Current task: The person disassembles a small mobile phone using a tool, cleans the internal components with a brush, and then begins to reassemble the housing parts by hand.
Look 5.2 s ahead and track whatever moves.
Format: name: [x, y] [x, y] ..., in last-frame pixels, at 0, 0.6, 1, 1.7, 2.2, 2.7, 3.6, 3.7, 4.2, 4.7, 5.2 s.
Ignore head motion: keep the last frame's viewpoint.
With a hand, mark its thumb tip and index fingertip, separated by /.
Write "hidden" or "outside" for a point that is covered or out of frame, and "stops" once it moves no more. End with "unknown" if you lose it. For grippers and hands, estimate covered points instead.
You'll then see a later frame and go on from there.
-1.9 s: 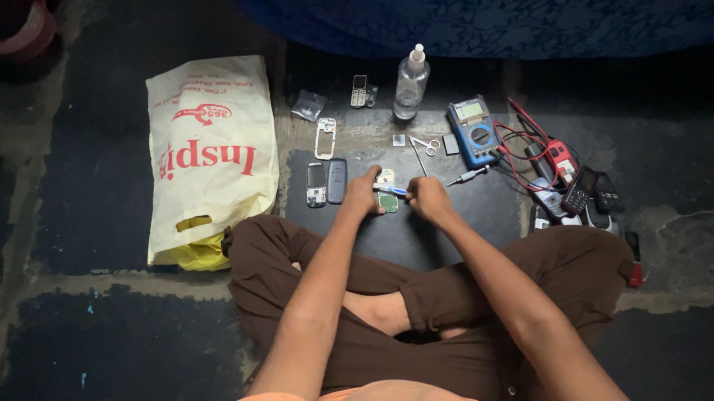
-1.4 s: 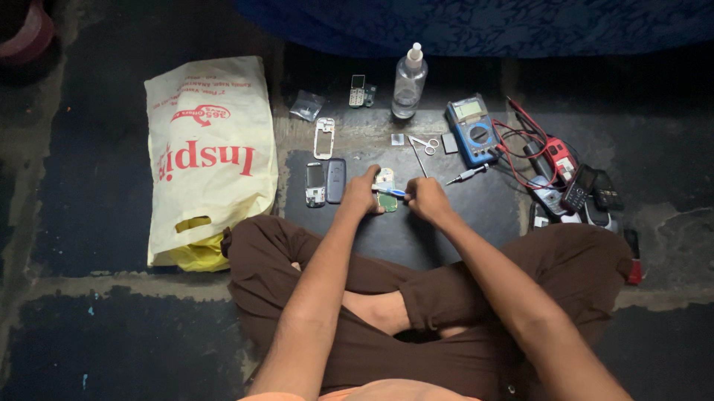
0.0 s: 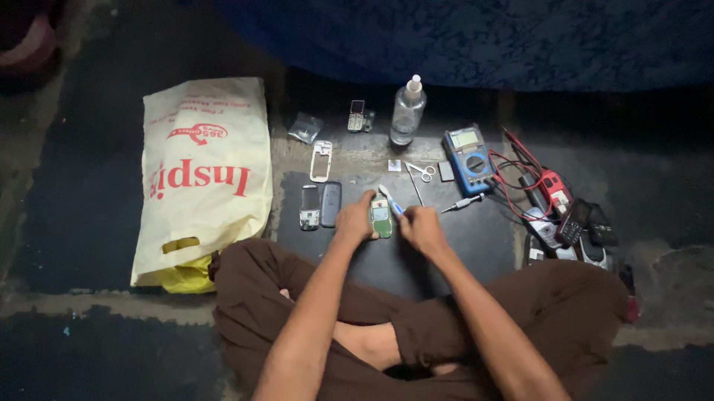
blue and white toothbrush: [395, 207] [403, 213] [399, 231] [403, 242] [395, 233] [393, 216] [402, 209] [418, 198] [448, 197] [440, 200] [440, 200]
left hand: [377, 237]/[372, 193] [374, 230]/[371, 193] [378, 225]/[375, 193] [376, 228]/[374, 191] [377, 231]/[376, 189] [376, 234]/[374, 192] [376, 230]/[374, 190] [373, 231]/[373, 190] [380, 234]/[372, 214] [393, 233]/[384, 220] [398, 232]/[388, 209]
right hand: [404, 218]/[405, 217] [408, 224]/[411, 223] [404, 241]/[408, 241] [405, 258]/[413, 261] [402, 245]/[404, 243] [409, 228]/[408, 224] [412, 220]/[415, 218] [424, 210]/[427, 210] [459, 199]/[468, 198] [544, 166]/[553, 155] [528, 152]/[539, 147]

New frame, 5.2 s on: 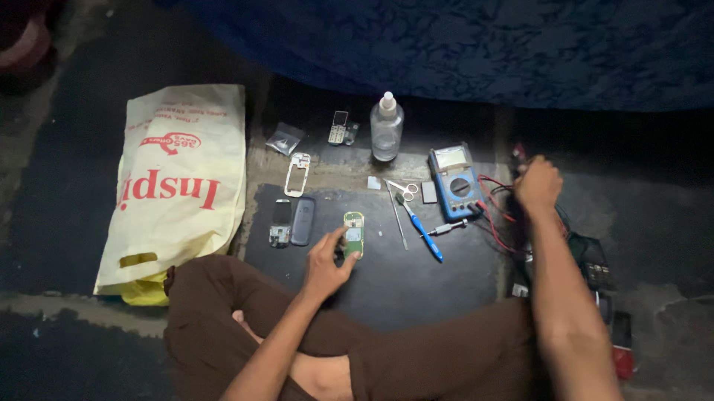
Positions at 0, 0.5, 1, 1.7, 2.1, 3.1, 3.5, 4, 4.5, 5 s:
red multimeter probe: [521, 159] [442, 224] [338, 243] [340, 257] [341, 244] [337, 232] stops
black multimeter probe: hidden [459, 231] [325, 264] [310, 254] [308, 243] [329, 230] [330, 229] stops
left hand: [357, 254]/[347, 229] [354, 261]/[355, 251] [338, 271]/[334, 262] [313, 255]/[317, 248] [313, 244]/[316, 234] [331, 237]/[336, 227] [330, 236]/[336, 227] [328, 231]/[334, 219] stops
right hand: [522, 168]/[536, 163] [448, 219]/[448, 211] [360, 239]/[352, 237] [359, 253]/[365, 248] [361, 243]/[363, 234] [358, 237]/[359, 228] stops

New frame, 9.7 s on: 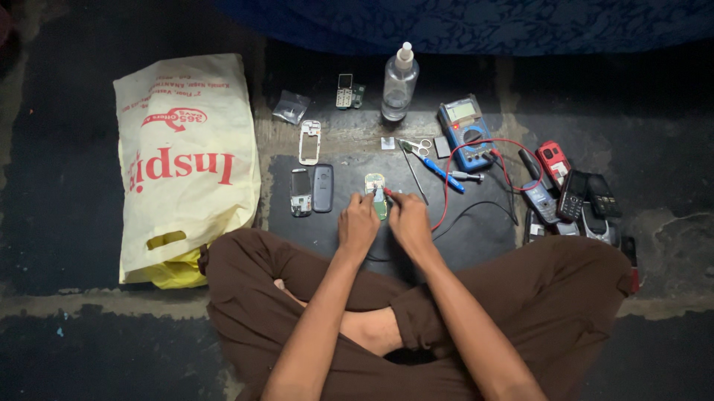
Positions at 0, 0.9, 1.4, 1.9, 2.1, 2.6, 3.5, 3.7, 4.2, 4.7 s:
red multimeter probe: [389, 193] [398, 212] [395, 220] [395, 219] [396, 219] [395, 220] [394, 221] [395, 220] [455, 178] [564, 75]
black multimeter probe: [373, 193] [367, 214] [371, 220] [371, 220] [371, 220] [371, 221] [371, 222] [372, 221] [453, 191] [559, 73]
left hand: [371, 204]/[372, 196] [362, 219]/[363, 212] [368, 224]/[369, 218] [368, 226]/[369, 218] [368, 225]/[370, 218] [369, 226]/[370, 219] [369, 227]/[370, 219] [367, 226]/[369, 220] [427, 207]/[433, 192] [323, 194]/[311, 185]
right hand: [398, 204]/[392, 192] [403, 215]/[404, 209] [401, 221]/[400, 215] [401, 221]/[401, 217] [402, 221]/[402, 215] [402, 222]/[401, 216] [403, 223]/[402, 216] [402, 222]/[401, 216] [458, 176]/[456, 176] [569, 107]/[578, 88]

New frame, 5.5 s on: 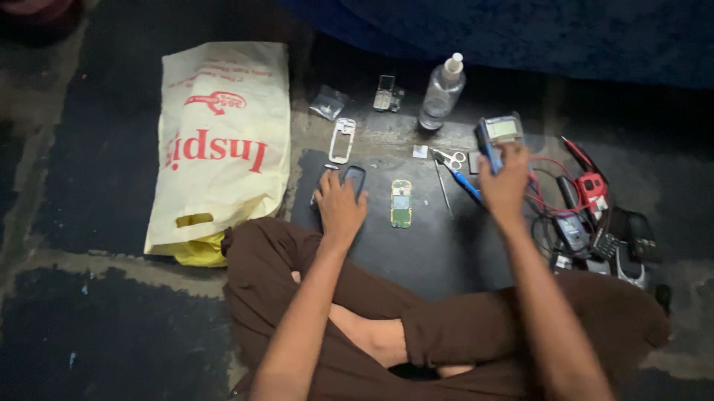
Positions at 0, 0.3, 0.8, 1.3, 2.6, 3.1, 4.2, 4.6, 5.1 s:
green phone circuit board: [400, 204] [400, 204] [398, 194] [404, 197] [416, 180] [422, 181] [420, 180] [420, 184] [424, 185]
black phone battery: [474, 163] [474, 163] hidden hidden [481, 184] [478, 184] [482, 191] [467, 199] [467, 196]
left hand: [366, 196]/[351, 181] [369, 199]/[360, 185] [415, 214]/[395, 196] [406, 206]/[393, 192] [392, 157]/[426, 153] [403, 155]/[432, 153] [402, 157]/[426, 159] [399, 160]/[430, 166] [406, 164]/[434, 168]
right hand: [481, 160]/[497, 145] [455, 178]/[464, 170] [466, 169]/[453, 152] [474, 167]/[465, 157] [486, 196]/[487, 183] [483, 193]/[482, 177] [479, 197]/[494, 174] [475, 202]/[466, 181] [467, 205]/[470, 182]

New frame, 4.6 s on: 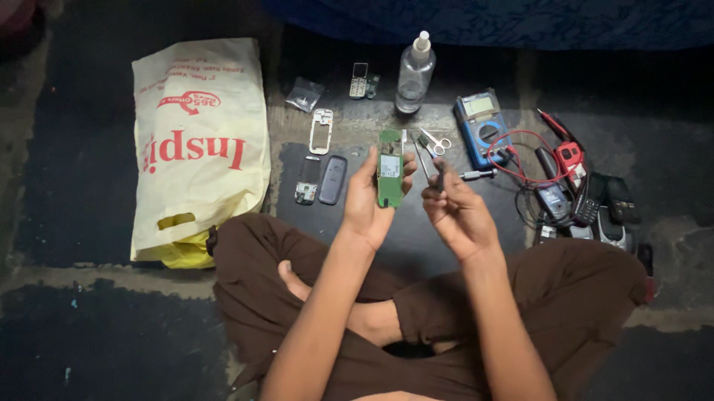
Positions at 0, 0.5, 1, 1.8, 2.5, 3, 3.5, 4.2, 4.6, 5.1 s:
green phone circuit board: [389, 168] [392, 169] [394, 168] [393, 170] [394, 176] [391, 179] stops
black phone battery: [440, 179] [438, 177] [436, 177] [424, 185] [417, 191] [395, 193] [395, 197] stops
left hand: [370, 148]/[401, 151] [377, 150]/[406, 153] [377, 150]/[406, 152] [378, 153]/[408, 157] [380, 158]/[407, 162] [379, 162]/[403, 166] [375, 165]/[391, 169] [376, 166]/[399, 168] stops
right hand: [448, 183]/[438, 162] [439, 185]/[442, 163] [434, 190]/[433, 168] [434, 198]/[421, 170] [419, 187]/[422, 169] [393, 185]/[388, 167] [392, 189]/[387, 176] [398, 217]/[378, 182] stops

